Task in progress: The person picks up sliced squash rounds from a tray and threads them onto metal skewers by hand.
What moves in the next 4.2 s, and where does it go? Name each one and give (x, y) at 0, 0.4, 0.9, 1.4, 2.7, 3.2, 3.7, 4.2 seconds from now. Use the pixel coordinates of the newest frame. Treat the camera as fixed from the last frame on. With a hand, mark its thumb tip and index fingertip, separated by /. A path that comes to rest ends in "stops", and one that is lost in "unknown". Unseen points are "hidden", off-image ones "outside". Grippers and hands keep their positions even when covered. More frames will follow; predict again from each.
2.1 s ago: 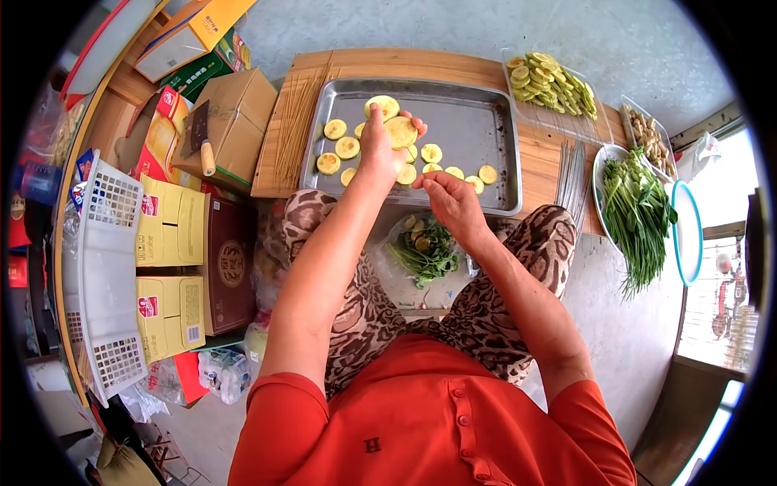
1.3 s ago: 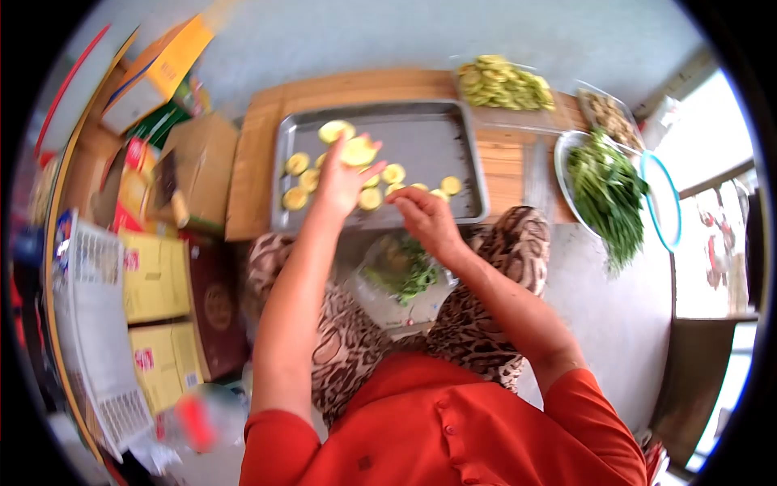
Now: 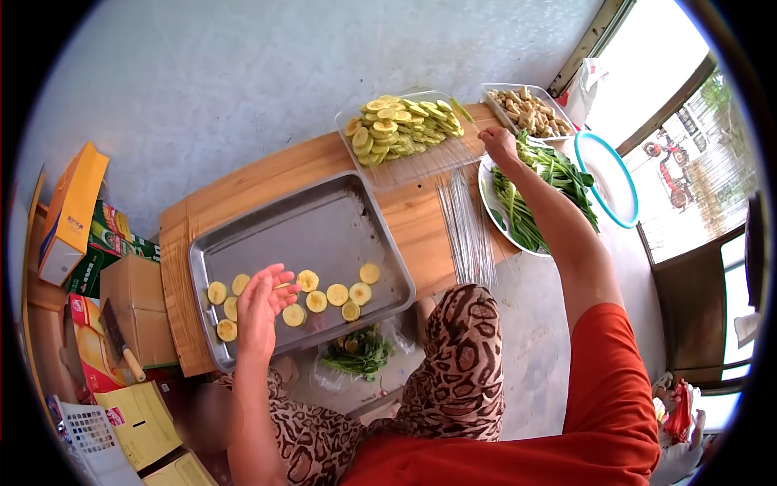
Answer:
thin metal skewer: hidden hidden hidden (468, 217) (315, 284) (312, 303) (283, 341) (278, 339)
left hand: (265, 275)/(281, 267) (275, 274)/(289, 268) (266, 280)/(276, 271) (259, 285)/(268, 278) (266, 301)/(266, 284) (282, 295)/(283, 274) (207, 288)/(222, 277) (211, 292)/(220, 276)
right hand: (481, 134)/(480, 136) (483, 145)/(487, 140) (462, 239)/(472, 237) (473, 237)/(474, 235) (336, 287)/(331, 290) (333, 306)/(331, 311) (319, 340)/(312, 348) (313, 342)/(306, 349)

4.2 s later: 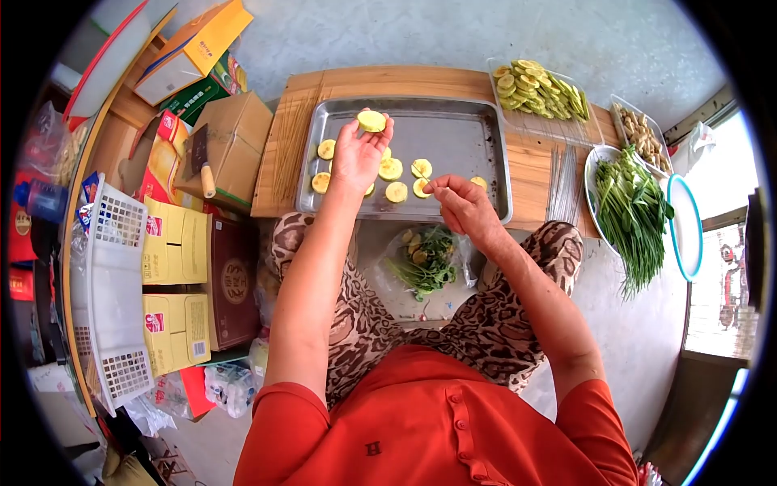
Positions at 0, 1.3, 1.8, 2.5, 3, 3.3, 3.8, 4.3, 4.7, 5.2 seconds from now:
thin metal skewer: (408, 174) (408, 174) (408, 168) (426, 158) (437, 155) (444, 160) stops
yellow squash slice: (371, 120) (375, 122) (387, 128) (419, 143) (433, 141) (441, 145) stops
green-rimmed squash slice: (390, 168) (390, 168) (390, 168) (390, 168) (390, 168) (390, 168) (390, 168) (400, 167) (406, 174) (401, 130)
left hand: (357, 119)/(369, 114) (359, 122)/(377, 116) (373, 126)/(391, 122) (403, 138)/(427, 135) (383, 140)/(386, 134) (390, 168)/(397, 156) (395, 177)/(381, 157) (406, 184)/(402, 159) (408, 186)/(402, 164) (397, 131)/(401, 125)
right hand: (439, 188)/(427, 193) (438, 189)/(428, 194) (433, 183)/(423, 188) (438, 166)/(427, 171) (451, 164)/(440, 169) (458, 170)/(448, 174) stops

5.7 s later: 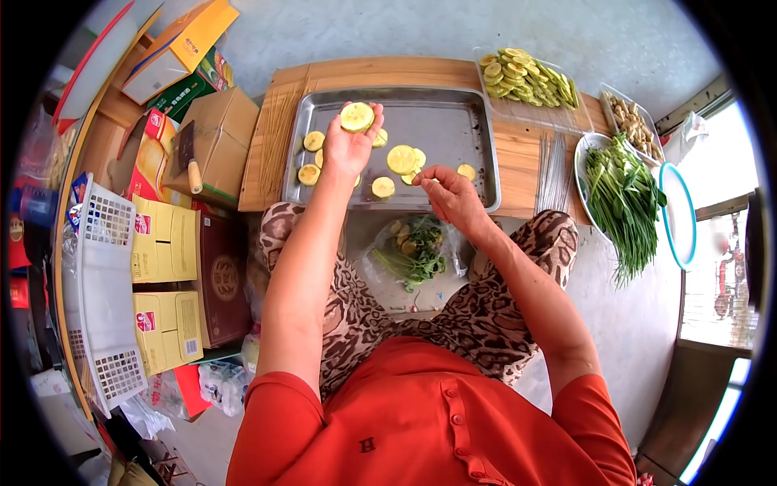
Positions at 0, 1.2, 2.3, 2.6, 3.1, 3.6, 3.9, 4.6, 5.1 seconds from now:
green-rimmed squash slice: (356, 117) (354, 118) (355, 121) (353, 123) (355, 124) (368, 128) (372, 130) stops
left hand: (340, 114)/(353, 105) (336, 118)/(362, 105) (339, 119)/(361, 108) (339, 121)/(361, 111) (342, 120)/(355, 113) (354, 124)/(380, 118) (358, 126)/(385, 120) stops
right hand: (425, 179)/(416, 184) (419, 182)/(411, 187) (418, 185)/(412, 188) (417, 186)/(411, 188) (416, 186)/(410, 189) (413, 181)/(408, 185) (412, 179)/(406, 184) stops

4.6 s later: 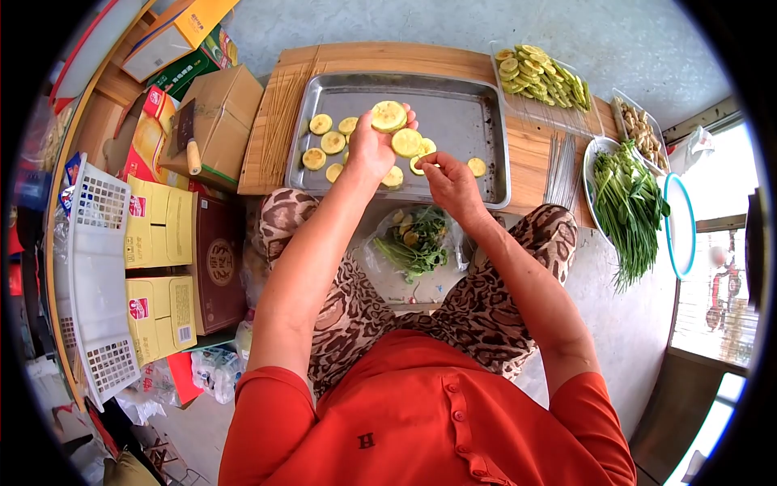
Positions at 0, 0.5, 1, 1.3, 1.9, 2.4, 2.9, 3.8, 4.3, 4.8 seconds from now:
thin metal skewer: (401, 134) (401, 131) (395, 131) (400, 134) (374, 125) (398, 114) (495, 69) (573, 75) (595, 96) hidden
yellow squash slice: (408, 142) (406, 139) (401, 141) (406, 143) (379, 128) (403, 119) (497, 73) (577, 74) (597, 95) hidden
green-rimmed squash slice: (388, 115) (391, 114) (384, 116) (391, 117) (357, 108) (383, 99) (486, 48) (566, 60) (595, 84) hidden
left hand: (375, 112)/(403, 105) (372, 108)/(404, 104) (369, 112)/(395, 107) (373, 113)/(399, 109) (327, 108)/(368, 98) (329, 92)/(338, 95) (327, 98)/(344, 95) (375, 88)/(389, 93) (375, 92)/(388, 98) (383, 99)/(395, 103)
right hand: (425, 166)/(418, 171) (423, 165)/(416, 169) (423, 168)/(414, 174) (423, 164)/(413, 170) (426, 173)/(421, 176) (446, 163)/(437, 168) (528, 122)/(515, 126) (585, 86)/(582, 86) (604, 108)/(600, 108) (564, 192)/(566, 199)

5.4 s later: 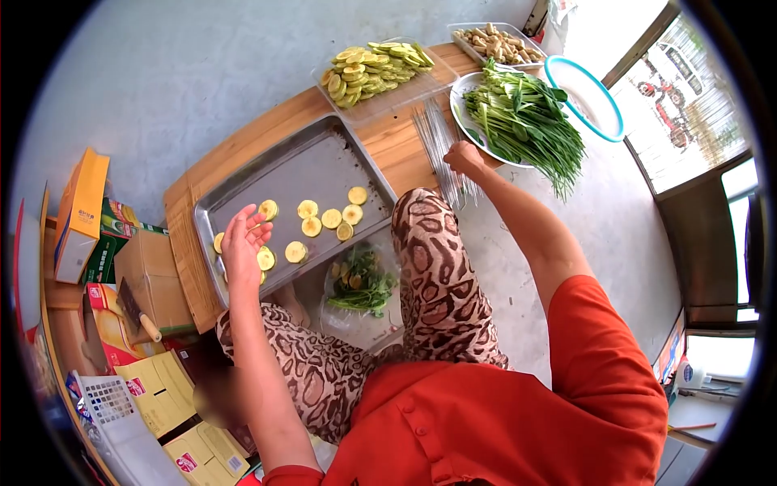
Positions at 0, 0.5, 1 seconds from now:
thin metal skewer: (437, 140) (444, 158) (339, 246)
right hand: (448, 158)/(451, 164) (455, 174)/(462, 181) (372, 267)/(376, 268)

